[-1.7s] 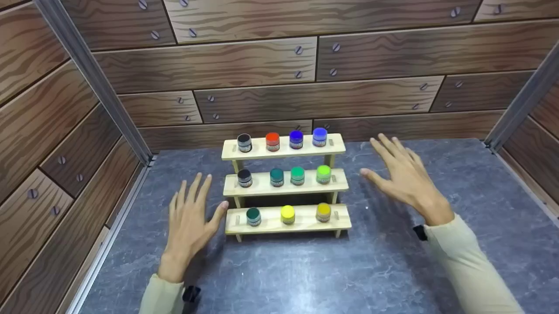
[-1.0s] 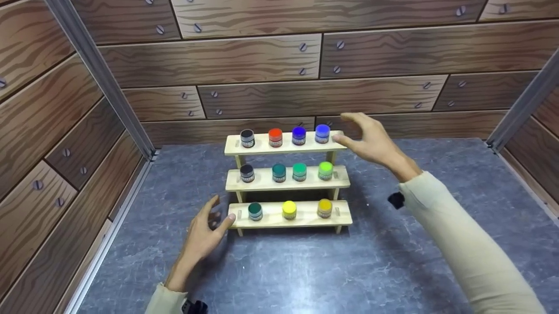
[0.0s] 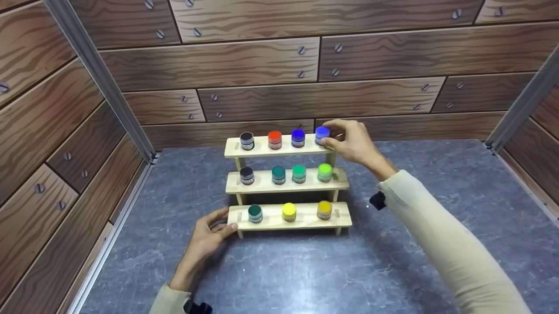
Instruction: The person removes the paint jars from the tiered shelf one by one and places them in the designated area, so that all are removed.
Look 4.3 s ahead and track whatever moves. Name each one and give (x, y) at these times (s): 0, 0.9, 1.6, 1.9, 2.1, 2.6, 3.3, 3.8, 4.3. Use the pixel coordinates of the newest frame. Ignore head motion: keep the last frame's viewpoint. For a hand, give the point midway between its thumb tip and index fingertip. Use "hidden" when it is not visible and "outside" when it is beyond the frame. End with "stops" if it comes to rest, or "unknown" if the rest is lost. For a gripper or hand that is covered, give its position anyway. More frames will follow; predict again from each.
light blue paint jar: (322, 135) (360, 143) (363, 176) (359, 187) stops
right hand: (329, 139) (365, 147) (369, 179) (365, 190) (366, 192) (365, 192) (362, 151) (332, 137) (307, 141)

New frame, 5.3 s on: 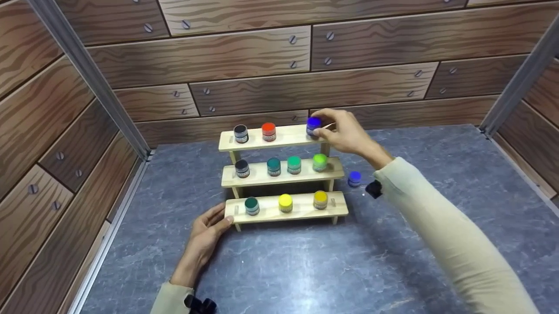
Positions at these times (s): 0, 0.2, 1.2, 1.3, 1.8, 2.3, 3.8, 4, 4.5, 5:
dark blue paint jar: (314, 127) (327, 126) (365, 149) (368, 152) (371, 171) (370, 177) stops
right hand: (320, 131) (332, 130) (371, 152) (373, 156) (378, 174) (375, 180) (312, 130) (295, 130) (276, 134) (282, 132)

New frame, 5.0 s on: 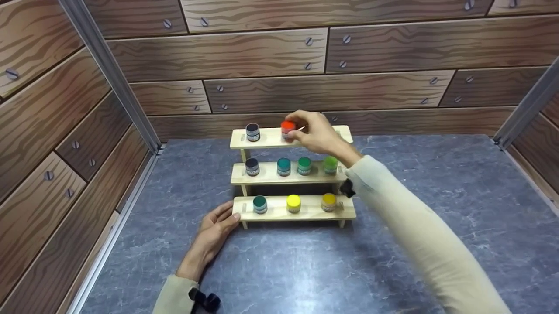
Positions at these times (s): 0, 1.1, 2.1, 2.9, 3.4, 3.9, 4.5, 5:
red paint jar: (288, 130) (369, 135) (394, 167) (395, 182) stops
right hand: (294, 133) (374, 140) (398, 170) (398, 184) (398, 179) (376, 141) (312, 128) (272, 130)

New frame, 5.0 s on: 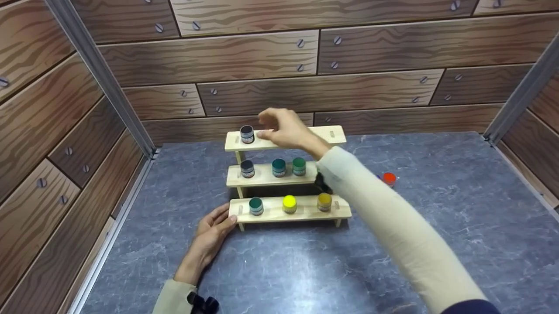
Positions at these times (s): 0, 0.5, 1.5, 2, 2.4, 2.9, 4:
black paint jar: (247, 134) (247, 135) (278, 128) (312, 126) (340, 127) (377, 136) (404, 171)
right hand: (266, 132) (255, 137) (284, 132) (318, 131) (345, 132) (380, 140) (408, 173)

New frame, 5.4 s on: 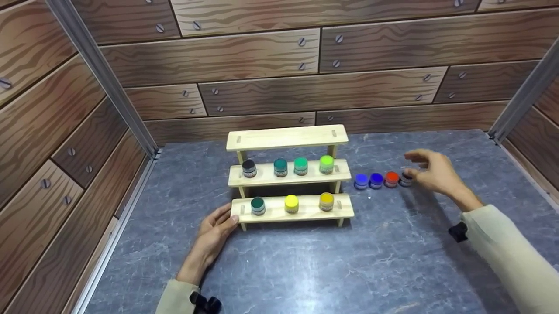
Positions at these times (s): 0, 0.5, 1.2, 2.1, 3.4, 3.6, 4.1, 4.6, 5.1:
lime green paint jar: (327, 164) (327, 164) (327, 164) (327, 165) (358, 168) (363, 170) (365, 183) (364, 190) (364, 194)
right hand: (408, 168) (379, 159) (343, 164) (330, 169) (362, 171) (367, 174) (371, 186) (370, 193) (370, 196)

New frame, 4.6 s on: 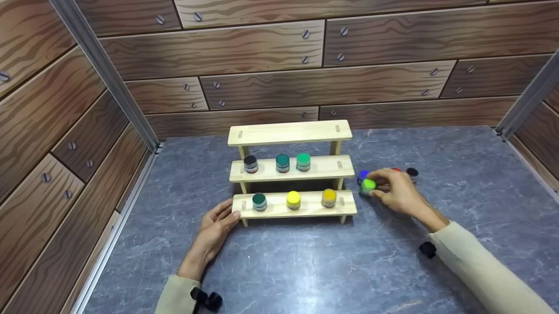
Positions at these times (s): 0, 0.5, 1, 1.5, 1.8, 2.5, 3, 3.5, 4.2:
right hand: (374, 189) (373, 193) (373, 194) (375, 190) (374, 175) (345, 165) (327, 164) (310, 164) (311, 164)

